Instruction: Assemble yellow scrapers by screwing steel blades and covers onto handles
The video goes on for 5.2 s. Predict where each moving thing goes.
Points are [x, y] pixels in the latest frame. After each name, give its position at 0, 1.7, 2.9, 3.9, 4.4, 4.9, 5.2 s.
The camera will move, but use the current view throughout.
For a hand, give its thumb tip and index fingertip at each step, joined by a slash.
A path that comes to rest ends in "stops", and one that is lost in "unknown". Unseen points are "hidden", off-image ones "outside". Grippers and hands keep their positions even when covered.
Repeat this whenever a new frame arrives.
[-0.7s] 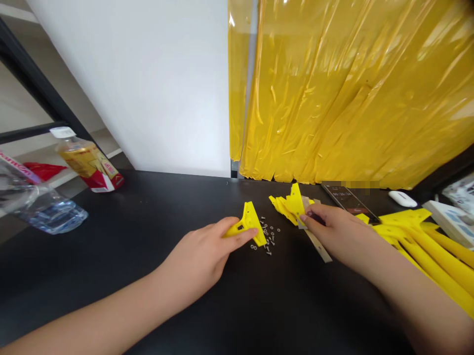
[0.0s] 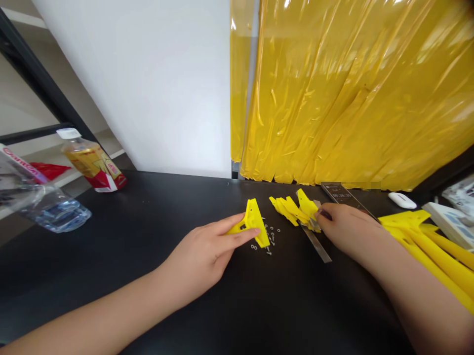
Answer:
yellow scraper handle: [237, 230] [197, 223] [206, 241] stops
steel scraper blade: [318, 246] [318, 246] [318, 246] [316, 247] [286, 239] [289, 252] [291, 262]
left hand: [234, 241]/[261, 233] [216, 198]/[216, 198] [230, 206]/[229, 214] [233, 212]/[231, 224] [235, 214]/[232, 230] [234, 214]/[231, 229] [229, 212]/[234, 221]

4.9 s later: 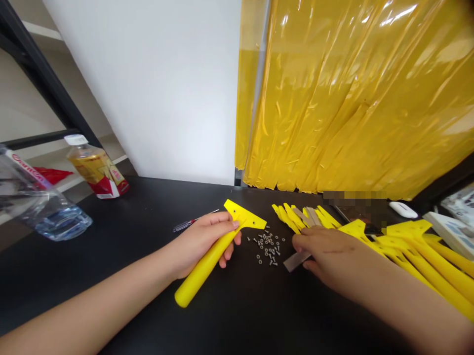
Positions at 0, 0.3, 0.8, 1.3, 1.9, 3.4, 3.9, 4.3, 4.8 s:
yellow scraper handle: [213, 255] [212, 254] [216, 256] [212, 283] [210, 284] [204, 289] [206, 291] [203, 288] [201, 273]
steel scraper blade: [296, 263] [299, 273] [307, 242] [251, 226] [257, 228] [251, 238] [249, 236] [244, 229] [236, 215]
yellow plastic blade cover: hidden hidden hidden hidden hidden [292, 215] [257, 220] [255, 269] [246, 252]
left hand: [241, 222]/[238, 238] [236, 221]/[241, 230] [243, 221]/[241, 235] [254, 233]/[253, 244] [256, 235]/[253, 248] [255, 234]/[241, 257] [253, 232]/[245, 251] [249, 226]/[241, 245] [238, 212]/[232, 229]

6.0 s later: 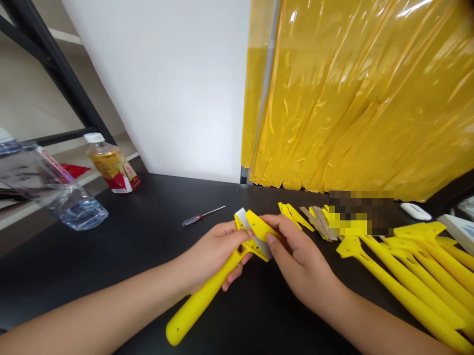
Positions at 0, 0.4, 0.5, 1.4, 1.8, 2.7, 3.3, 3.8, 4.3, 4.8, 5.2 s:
yellow scraper handle: [212, 286] [213, 286] [215, 286] [214, 284] [215, 274] [229, 237] [214, 270] [213, 275] [216, 281] [213, 275] [214, 277]
steel scraper blade: [253, 235] [245, 221] [247, 221] [261, 226] [259, 219] [261, 213] [245, 209] [246, 212] [252, 219] [248, 215] [249, 215]
yellow plastic blade cover: [261, 228] [261, 237] [263, 236] [254, 231] [253, 226] [258, 222] [243, 217] [243, 221] [248, 230] [245, 225] [246, 227]
left hand: [257, 230]/[252, 244] [257, 231]/[253, 244] [255, 230]/[256, 245] [261, 238]/[249, 244] [258, 240]/[251, 246] [248, 236]/[248, 219] [253, 220]/[252, 242] [251, 222]/[247, 250] [257, 233]/[248, 255] [253, 228]/[244, 249] [254, 229]/[247, 250]
right hand: [268, 235]/[257, 223] [265, 234]/[267, 245] [264, 232]/[268, 242] [271, 227]/[273, 240] [274, 230]/[275, 246] [270, 235]/[274, 246] [268, 233]/[266, 238] [264, 252]/[265, 259] [274, 234]/[276, 240] [281, 227]/[273, 240] [278, 229]/[269, 245]

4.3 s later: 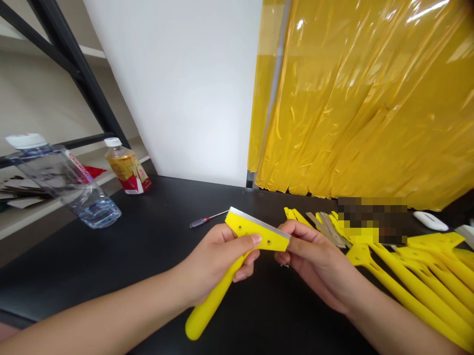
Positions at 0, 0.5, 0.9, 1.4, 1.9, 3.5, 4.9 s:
yellow scraper handle: [224, 281] [222, 275] [223, 277] [223, 279] [221, 274] [201, 244] [217, 256]
steel scraper blade: [260, 222] [256, 218] [257, 218] [259, 221] [256, 218] [219, 179] [239, 202]
yellow plastic blade cover: [256, 233] [253, 228] [254, 229] [256, 231] [253, 227] [217, 188] [238, 209]
small red-handled screwdriver: [207, 219] [207, 219] [207, 219] [207, 219] [207, 219] hidden [282, 239]
left hand: [265, 236]/[256, 258] [261, 231]/[252, 252] [262, 232]/[255, 253] [264, 236]/[256, 257] [260, 231]/[254, 247] [226, 191]/[223, 214] [245, 211]/[238, 226]
right hand: [281, 238]/[283, 244] [289, 231]/[280, 244] [286, 233]/[276, 248] [286, 235]/[273, 246] [292, 228]/[281, 245] [218, 192]/[220, 195] [287, 244]/[285, 240]

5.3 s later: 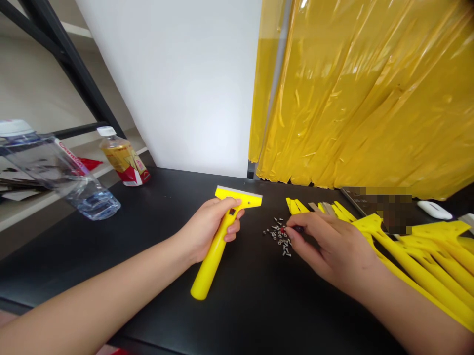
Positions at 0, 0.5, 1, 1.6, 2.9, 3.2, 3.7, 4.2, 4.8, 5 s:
yellow scraper handle: [218, 245] [218, 244] [218, 244] [220, 244] [223, 249] [223, 255] [222, 254] [223, 262] stops
steel scraper blade: [240, 191] [241, 193] [241, 192] [243, 193] [251, 200] [254, 203] [254, 204] [258, 211] stops
yellow plastic blade cover: [238, 198] [239, 200] [240, 199] [242, 199] [249, 206] [252, 211] [251, 212] [255, 218] stops
small red-handled screwdriver: [286, 229] [287, 231] [287, 229] [288, 230] [317, 217] [307, 220] [302, 224] [304, 232] [301, 235] [300, 234]
small steel screw: hidden hidden hidden hidden [274, 213] [264, 217] [262, 218] [267, 227] [264, 227] [263, 226]
left hand: [243, 202]/[239, 216] [244, 202]/[239, 215] [245, 203]/[240, 216] [248, 202]/[243, 215] [252, 210]/[246, 225] [256, 214]/[249, 227] [256, 215]/[248, 229] [263, 222]/[252, 238] [259, 222]/[249, 237] [259, 221]/[248, 236]
right hand: [292, 233]/[291, 231] [293, 233]/[292, 233] [294, 230]/[292, 227] [295, 230]/[294, 225] [319, 226]/[312, 219] [315, 229]/[312, 215] [311, 234]/[305, 224] [302, 237]/[307, 232] [300, 238]/[306, 239] [300, 237]/[303, 236]

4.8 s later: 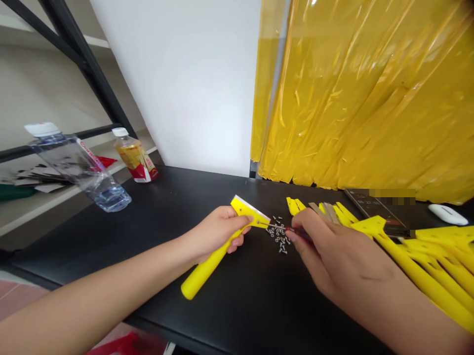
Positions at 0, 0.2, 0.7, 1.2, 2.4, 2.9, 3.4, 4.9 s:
yellow scraper handle: [218, 253] [217, 254] [217, 253] [216, 253] [222, 238] [224, 239] [222, 244] [237, 266]
steel scraper blade: [253, 207] [253, 208] [253, 208] [252, 208] [247, 194] [251, 197] [257, 204] [289, 254]
yellow plastic blade cover: [250, 214] [250, 214] [250, 215] [249, 215] [245, 201] [250, 203] [254, 210] [281, 259]
small red-handled screwdriver: [290, 231] [290, 230] [288, 230] [287, 228] [322, 222] hidden hidden hidden
small steel screw: [258, 223] [258, 222] [257, 223] [257, 223] [252, 205] [258, 208] [262, 217] [284, 275]
left hand: [256, 219]/[246, 232] [255, 218]/[244, 231] [255, 219]/[244, 232] [256, 218]/[245, 231] [244, 207]/[245, 209] [245, 207]/[250, 208] [250, 213]/[253, 214] [273, 253]/[273, 272]
right hand: [292, 234]/[299, 236] [292, 233]/[296, 232] [292, 237]/[293, 234] [289, 236]/[294, 231] [321, 216]/[331, 243] [338, 217]/[319, 193] [299, 230]/[301, 236] [283, 232]/[282, 249]

